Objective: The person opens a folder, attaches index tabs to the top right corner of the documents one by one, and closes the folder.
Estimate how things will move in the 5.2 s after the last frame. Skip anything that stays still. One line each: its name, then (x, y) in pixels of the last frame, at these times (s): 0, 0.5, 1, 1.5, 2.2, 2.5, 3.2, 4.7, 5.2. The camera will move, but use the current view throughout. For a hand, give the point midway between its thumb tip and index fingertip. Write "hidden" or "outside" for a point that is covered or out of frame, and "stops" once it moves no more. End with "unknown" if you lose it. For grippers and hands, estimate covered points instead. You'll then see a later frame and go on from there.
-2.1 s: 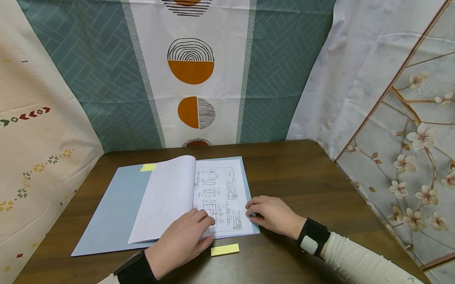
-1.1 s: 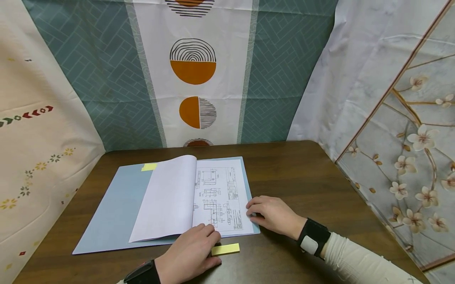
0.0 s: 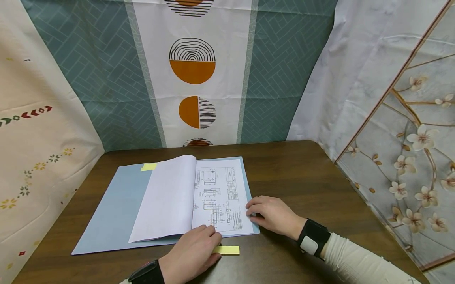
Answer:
yellow index tab pad: (227, 250) (228, 235) (227, 213) (226, 202) (226, 201) (225, 202) (228, 204) stops
left hand: (218, 254) (218, 237) (218, 218) (217, 207) (220, 206) stops
right hand: (247, 220) (247, 220) (247, 220) (241, 208) (232, 206) (231, 205) (236, 204) (232, 205) (232, 206)

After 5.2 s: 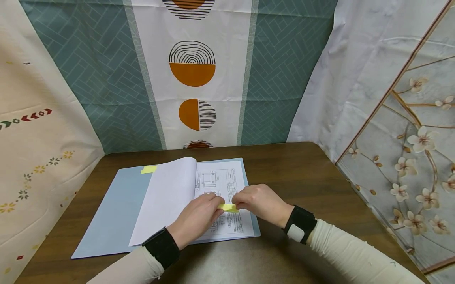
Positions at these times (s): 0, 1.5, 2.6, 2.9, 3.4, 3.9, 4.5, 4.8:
yellow index tab pad: (228, 208) (229, 209) (225, 215) (223, 217) (223, 217) (226, 220) (230, 252) (229, 256)
single yellow index tab: hidden (230, 205) (228, 202) (228, 198) (233, 193) (233, 192) (234, 190) (235, 187)
left hand: (221, 212) (222, 214) (219, 217) (216, 221) (215, 219) (218, 224) (222, 255) (220, 261)
right hand: (232, 208) (233, 206) (235, 200) (237, 197) (242, 194) (242, 193) (243, 191) (243, 186)

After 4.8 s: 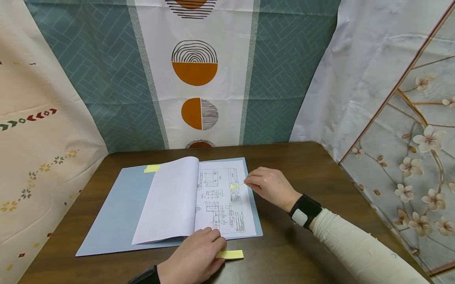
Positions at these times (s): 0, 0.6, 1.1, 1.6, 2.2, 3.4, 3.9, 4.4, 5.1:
single yellow index tab: (237, 186) (239, 177) (240, 174) (238, 169) (239, 166) (244, 165) (247, 165) (244, 164) (244, 167)
left hand: (221, 260) (220, 264) (225, 239) (221, 227) stops
right hand: (245, 186) (247, 176) (249, 174) (245, 168) (246, 163) (248, 163) (249, 165) (247, 167) (247, 171)

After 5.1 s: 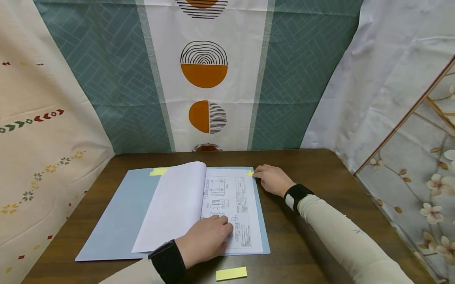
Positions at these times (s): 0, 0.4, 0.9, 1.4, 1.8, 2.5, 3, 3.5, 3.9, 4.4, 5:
left hand: (226, 241) (235, 209) (237, 194) (245, 181) (245, 181) (246, 181) (245, 181) (243, 179) (227, 174) (204, 181) (164, 198)
right hand: (255, 178) (255, 179) (255, 179) (256, 178) (256, 178) (256, 178) (256, 178) (256, 179) (256, 179) (255, 196) (258, 218)

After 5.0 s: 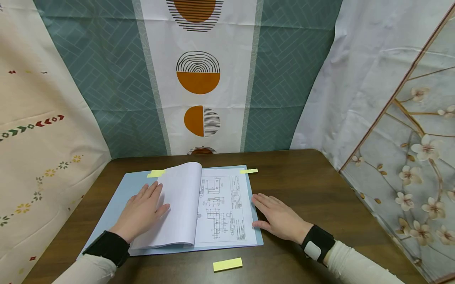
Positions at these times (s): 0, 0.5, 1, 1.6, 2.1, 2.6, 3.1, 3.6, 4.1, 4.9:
light blue folder with documents: (178, 210) (178, 210) (178, 210) (178, 210) (180, 211) (179, 207) (178, 206) (187, 201) (207, 203) (221, 204)
left hand: (162, 197) (140, 206) (123, 213) (113, 216) (109, 218) (104, 208) (109, 179) (137, 166) (174, 161) (217, 208)
right hand: (251, 213) (253, 220) (254, 222) stops

